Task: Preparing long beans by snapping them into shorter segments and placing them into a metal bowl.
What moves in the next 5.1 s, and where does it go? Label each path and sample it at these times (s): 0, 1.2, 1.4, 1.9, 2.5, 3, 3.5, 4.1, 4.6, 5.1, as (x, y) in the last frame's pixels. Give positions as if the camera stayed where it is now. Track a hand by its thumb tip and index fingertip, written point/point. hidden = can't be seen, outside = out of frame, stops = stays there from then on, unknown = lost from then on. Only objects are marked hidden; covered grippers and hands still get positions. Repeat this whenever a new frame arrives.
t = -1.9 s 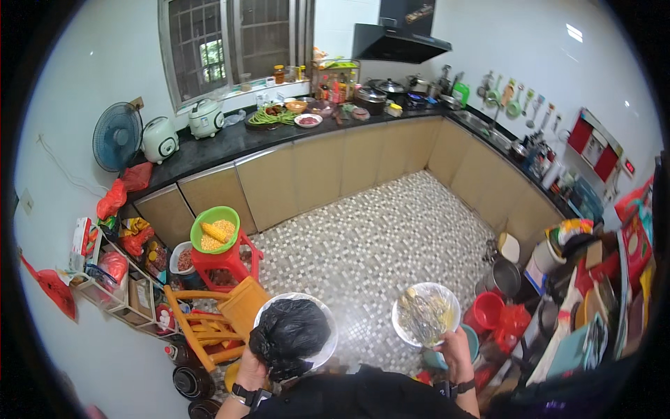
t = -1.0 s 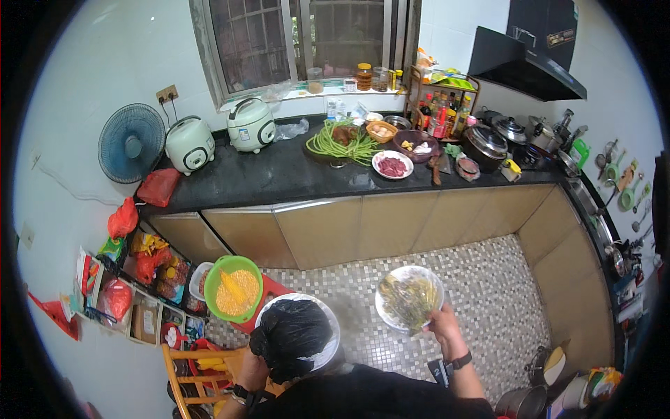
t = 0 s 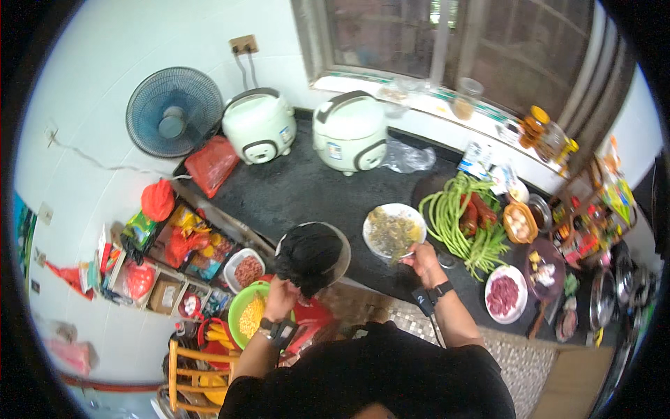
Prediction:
white plate with black plastic bag: (312, 257) (346, 205) (358, 217) (608, 309) stops
white plate of shrimp: (394, 230) (388, 203) stops
left hand: (281, 276)/(289, 266) (299, 233)/(301, 225) (306, 232)/(307, 231) (483, 320)/(483, 323) (554, 337)/(552, 340) (561, 311)/(560, 310) (553, 361)/(547, 361) (561, 363)/(554, 361) (565, 373)/(559, 371) (569, 371)/(565, 369)
right hand: (409, 246)/(406, 238) (477, 344)/(476, 337) (489, 364)/(488, 356) outside unknown

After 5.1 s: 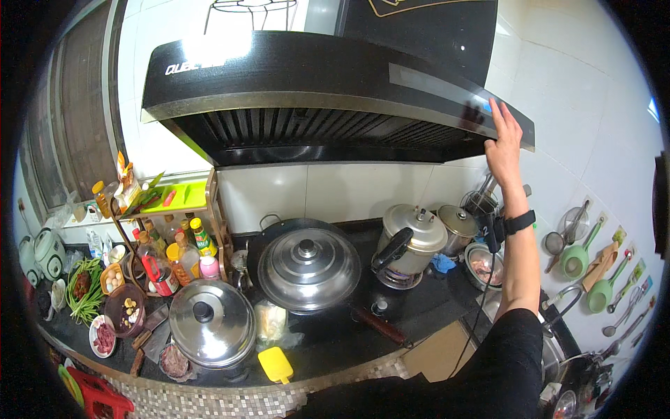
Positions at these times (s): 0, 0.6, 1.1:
left hand: outside/(260, 418) outside outside
right hand: (494, 143)/(489, 100) (470, 136)/(458, 89) (464, 130)/(449, 86)

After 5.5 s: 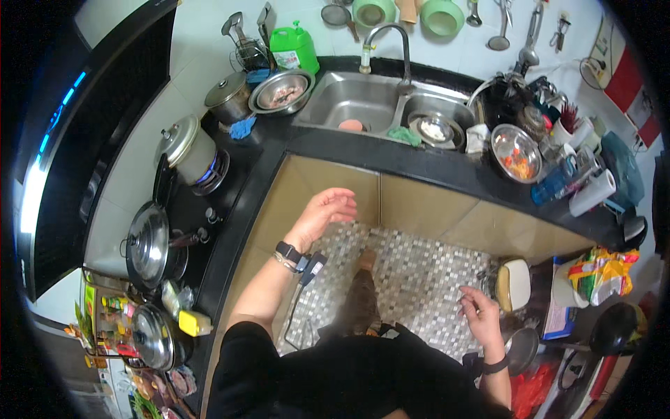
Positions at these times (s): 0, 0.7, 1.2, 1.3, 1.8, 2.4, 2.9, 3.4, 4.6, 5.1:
large steel basin: (282, 93) (286, 90) (317, 110) (329, 113) (397, 141) (408, 141) (414, 138) (375, 147) (333, 64) (336, 62)
steel bowl of raw chicken pieces: (282, 94) (287, 91) (316, 113) (328, 118) (397, 145) (404, 156) (416, 156) (430, 134) (451, 142) (451, 142)
left hand: (344, 199)/(351, 195) (285, 115)/(288, 117) (303, 158)/(305, 156) (307, 169)/(309, 166) (353, 208)/(353, 202) (363, 203)/(362, 193) (366, 199)/(368, 194) (342, 211)/(340, 204) (311, 111)/(292, 84) (315, 105)/(295, 80)
right hand: (465, 302)/(463, 291) (464, 195)/(462, 187) (459, 159)/(454, 151) (446, 151)/(439, 140) (420, 168)/(420, 149) (430, 158)/(429, 139) (429, 142)/(433, 137) (466, 138)/(471, 139) (488, 191)/(492, 189) (503, 191)/(503, 188)

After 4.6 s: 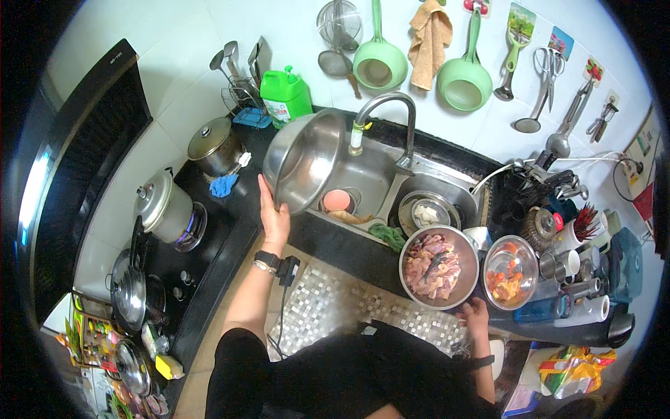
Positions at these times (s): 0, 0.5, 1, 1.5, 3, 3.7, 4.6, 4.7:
large steel basin: (305, 160) (306, 155) (290, 273) (263, 384) outside outside outside outside
left hand: (281, 205)/(259, 174) (285, 199)/(262, 170) (269, 318)/(276, 312) outside/(272, 418) unknown
right hand: (466, 304)/(472, 299) (480, 310)/(483, 304) (432, 290)/(429, 284) (336, 321)/(333, 316) outside outside outside/(139, 415) outside/(138, 413)

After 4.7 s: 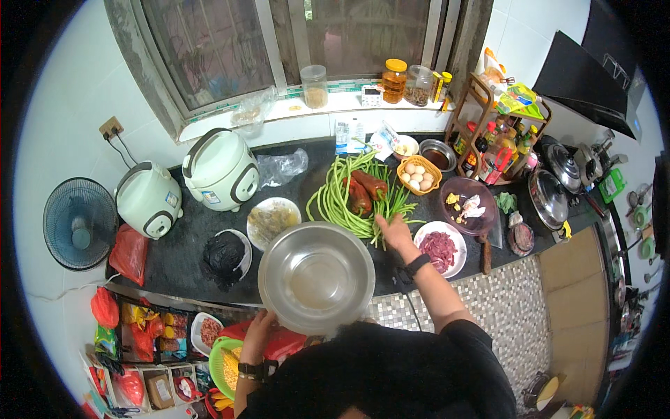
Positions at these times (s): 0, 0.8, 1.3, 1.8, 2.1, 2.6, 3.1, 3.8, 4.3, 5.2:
bunch of green scallions: (392, 204) (409, 205) (482, 190) (471, 195) (461, 194) (467, 206) stops
single long bean: hidden hidden hidden hidden hidden (378, 231) (360, 229) (349, 248) (333, 245) (325, 244)
left hand: (272, 313)/(276, 310) (267, 312)/(269, 302) (262, 304)/(251, 291) (267, 301)/(261, 287) (271, 295)/(262, 277) (292, 268)/(298, 260) (347, 226)/(363, 228) (354, 251)/(357, 254) (333, 245)/(338, 247) (321, 240)/(328, 245)
right hand: (377, 217)/(398, 217) (420, 222)/(424, 208) (486, 236)/(494, 218) (480, 234)/(488, 215) (469, 216)/(474, 209) (386, 228)/(389, 225) (376, 232)/(365, 229) (403, 249)/(397, 253) (362, 263)/(354, 267) (350, 266)/(343, 270)

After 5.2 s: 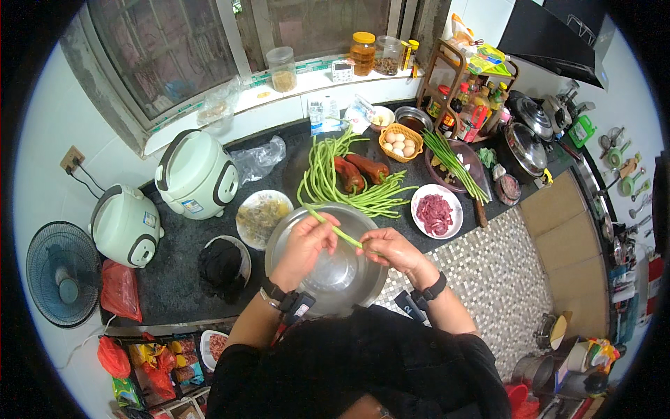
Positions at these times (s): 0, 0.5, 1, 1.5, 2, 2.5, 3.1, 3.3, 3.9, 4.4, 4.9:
single long bean: (334, 228) (330, 241) (341, 228) (337, 237) (322, 245) (336, 234) (352, 243) (350, 238) (346, 247) (347, 238) (361, 258)
left hand: (330, 225)/(338, 229) (320, 233)/(328, 237) (348, 242)/(352, 245) (331, 234)/(339, 234) (313, 236)/(323, 243) (317, 219)/(323, 225) (341, 231)/(344, 232) (344, 237)/(345, 236) (341, 241)/(343, 241) (335, 232)/(336, 235) (333, 250)/(334, 252)
right hand: (364, 245)/(357, 251) (356, 235)/(353, 244) (371, 234)/(372, 245) (360, 246)/(352, 252) (368, 228)/(365, 234) (364, 240)/(360, 247) (368, 252)/(363, 257) (366, 245)/(363, 253) (357, 253)/(353, 259) (373, 238)/(369, 242) (351, 262)/(351, 257)

